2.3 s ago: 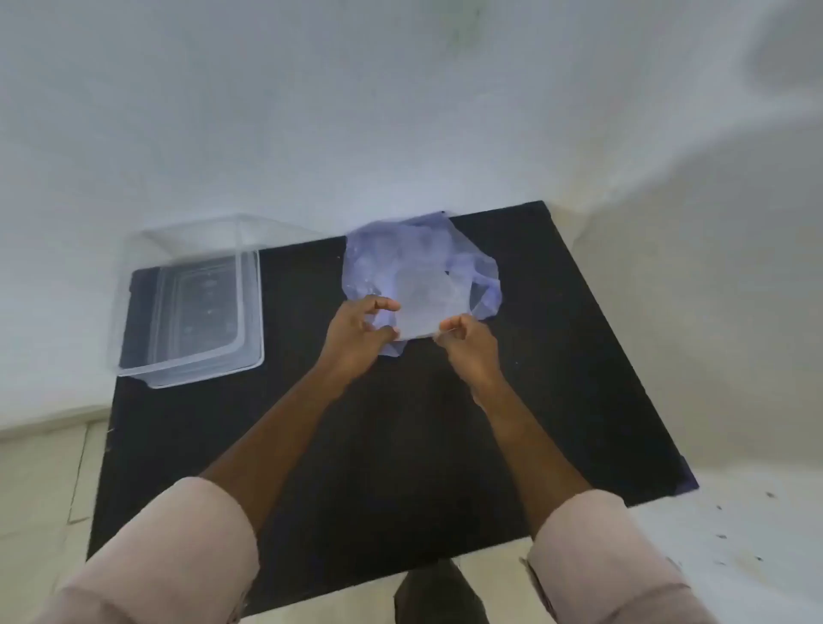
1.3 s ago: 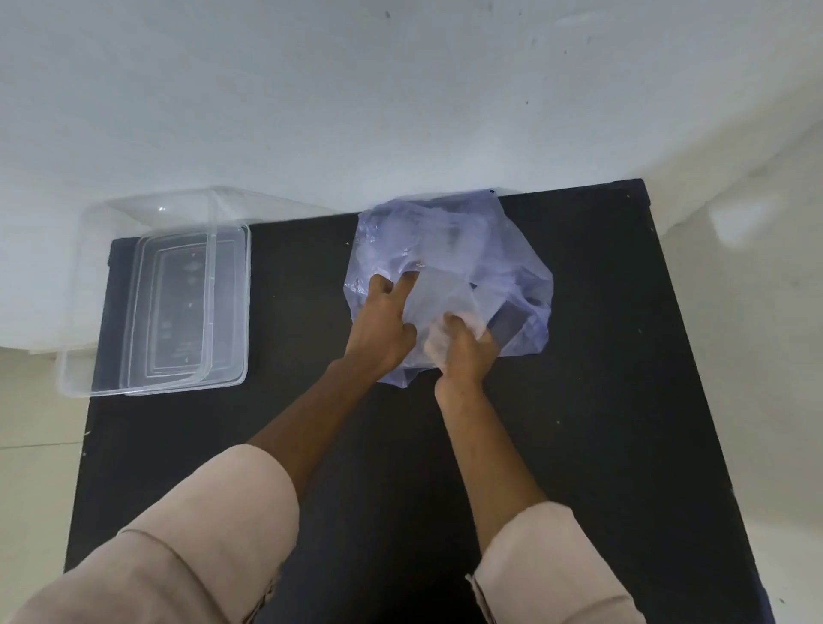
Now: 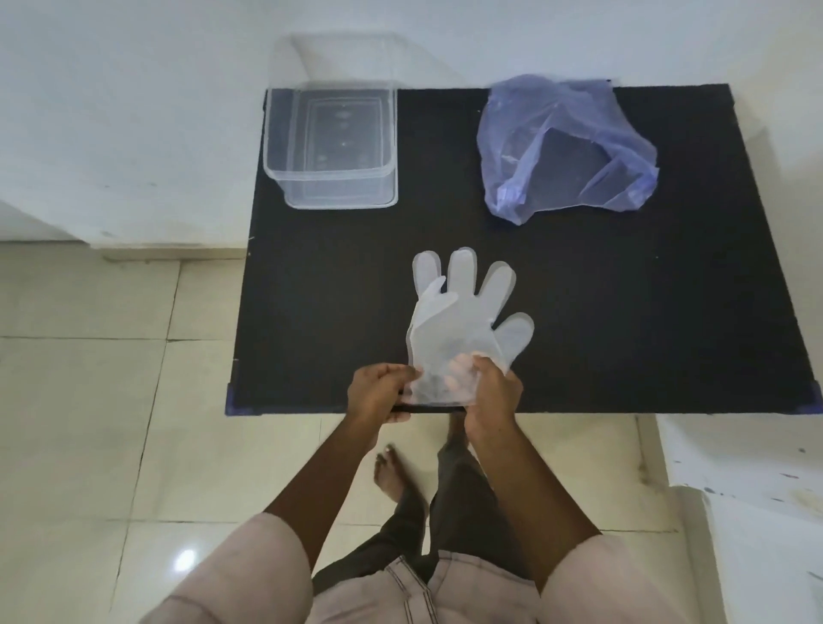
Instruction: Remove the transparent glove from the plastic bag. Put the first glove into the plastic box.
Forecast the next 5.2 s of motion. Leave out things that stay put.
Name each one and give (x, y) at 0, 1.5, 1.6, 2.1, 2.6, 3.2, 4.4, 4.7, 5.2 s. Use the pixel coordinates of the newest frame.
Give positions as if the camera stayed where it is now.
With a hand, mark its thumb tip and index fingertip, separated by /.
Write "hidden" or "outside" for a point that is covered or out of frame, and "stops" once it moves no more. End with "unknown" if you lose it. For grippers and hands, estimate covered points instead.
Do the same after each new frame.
transparent plastic glove: (463, 329) (445, 322) (445, 321) (450, 323) (454, 326) (492, 272) (546, 204) (517, 192) (486, 165)
transparent plastic glove: (460, 329) (435, 326) (435, 326) (438, 327) (441, 329) (452, 331) stops
left hand: (411, 371)/(413, 378) (382, 366)/(384, 355) (379, 368)/(384, 356) (451, 419)/(444, 369) (454, 429)/(438, 373) (454, 430)/(435, 374) (498, 254)/(491, 219) (543, 142)/(524, 105) (478, 107)/(477, 95)
right hand: (470, 355)/(475, 354) (436, 351)/(441, 361) (442, 349)/(447, 361) (461, 335)/(461, 337) (472, 318)/(469, 319) (525, 214)/(525, 217) (579, 98)/(562, 113) (551, 89)/(537, 97) (594, 142)/(605, 94)

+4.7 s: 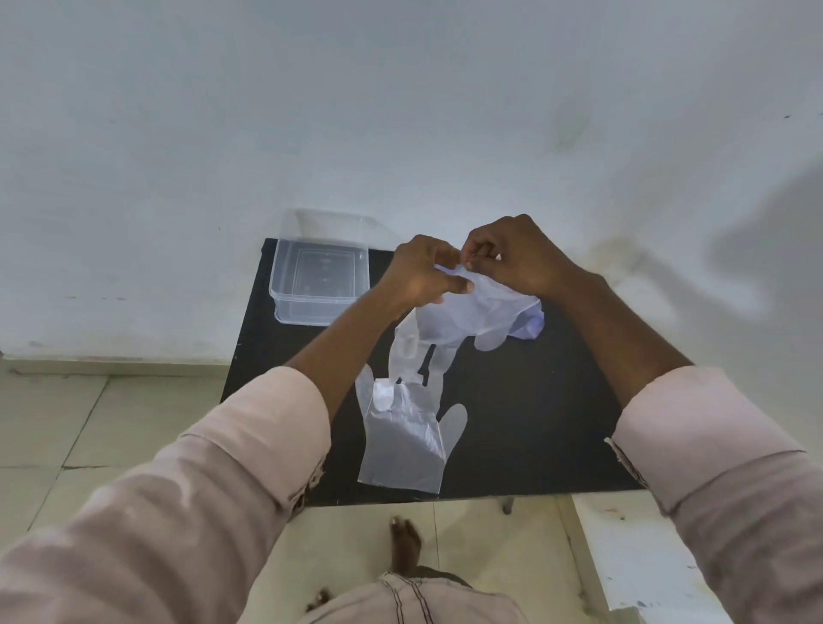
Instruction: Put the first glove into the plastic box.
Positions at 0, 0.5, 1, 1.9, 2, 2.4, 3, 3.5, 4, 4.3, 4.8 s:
transparent plastic glove: (460, 313) (442, 297) (423, 300) (404, 269) (391, 262) (344, 229) (323, 151) (319, 220) (319, 245) (317, 262) (320, 272)
left hand: (473, 287)/(460, 269) (439, 268)/(438, 263) (411, 245)/(408, 251) (372, 207)/(379, 217) (363, 205)/(370, 213) (318, 174)/(326, 180) (295, 104)/(303, 109) (294, 232)/(299, 237) (307, 261)/(310, 264) (305, 287)/(309, 286) (296, 303)/(300, 306)
right hand: (474, 263)/(468, 266) (498, 289)/(500, 268) (474, 258)/(474, 261) (438, 213)/(439, 215) (427, 212)/(429, 212) (379, 181)/(377, 182) (359, 120)/(354, 120) (345, 237)/(339, 240) (332, 261)/(331, 267) (333, 286)/(326, 284) (347, 304)/(339, 306)

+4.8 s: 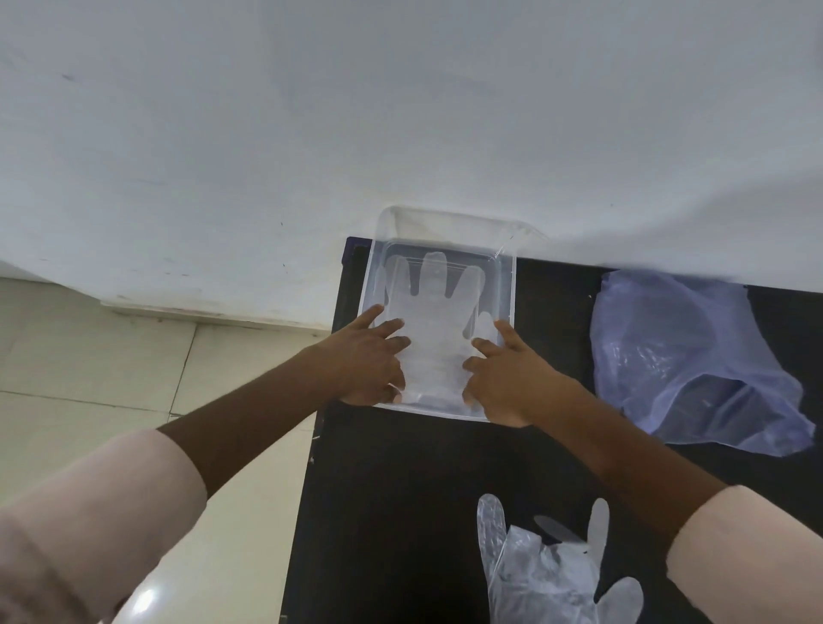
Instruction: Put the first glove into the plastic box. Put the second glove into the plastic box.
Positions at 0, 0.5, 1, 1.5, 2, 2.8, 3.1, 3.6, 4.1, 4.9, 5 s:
transparent plastic glove: (547, 585) (547, 585) (547, 585) (547, 585) (531, 579) (545, 586) (550, 577) (554, 582) (582, 599) (552, 540) (534, 525)
left hand: (397, 397)/(401, 383) (395, 389)/(392, 372) (484, 319)/(493, 308) (634, 559)/(635, 538) outside outside outside outside outside (595, 539)/(604, 549) (564, 507)/(573, 515)
right hand: (477, 405)/(461, 390) (478, 389)/(462, 376) (524, 322)/(514, 310) (674, 542)/(652, 528) outside outside outside outside outside (723, 588)/(701, 596) (692, 554)/(675, 570)

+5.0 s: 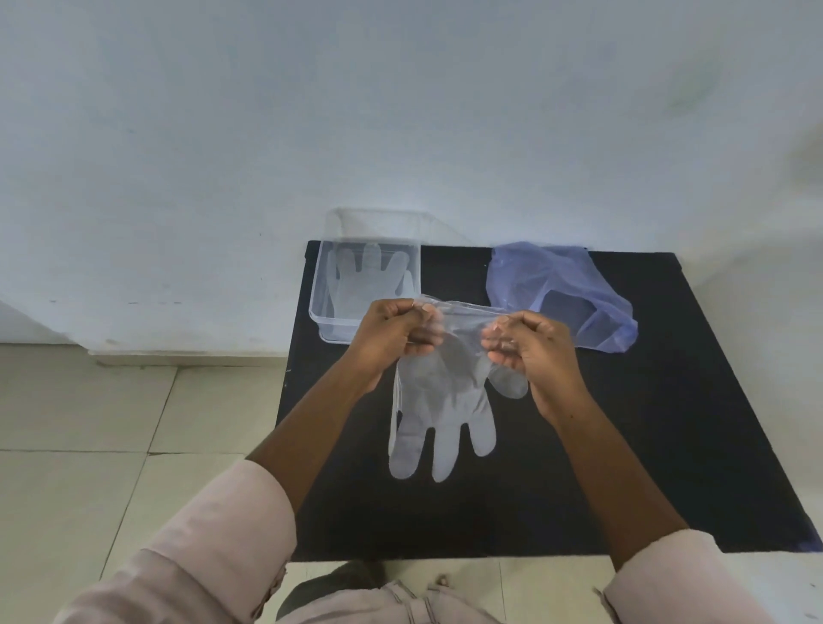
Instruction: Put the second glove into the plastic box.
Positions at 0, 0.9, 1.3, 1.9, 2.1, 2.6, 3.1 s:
transparent plastic glove: (445, 383) (377, 198) (379, 197) (378, 264) (375, 277) (376, 292) (378, 295)
left hand: (430, 306)/(440, 319) (345, 129)/(353, 132) (346, 195)/(353, 205) (355, 272)/(353, 281) (356, 283)/(350, 292) (361, 310)/(351, 314) (351, 324)/(347, 319)
right hand: (502, 322)/(491, 328) (405, 138)/(396, 133) (398, 207)/(396, 216) (380, 269)/(381, 277) (379, 278)/(381, 285) (389, 314)/(387, 316) (409, 318)/(402, 320)

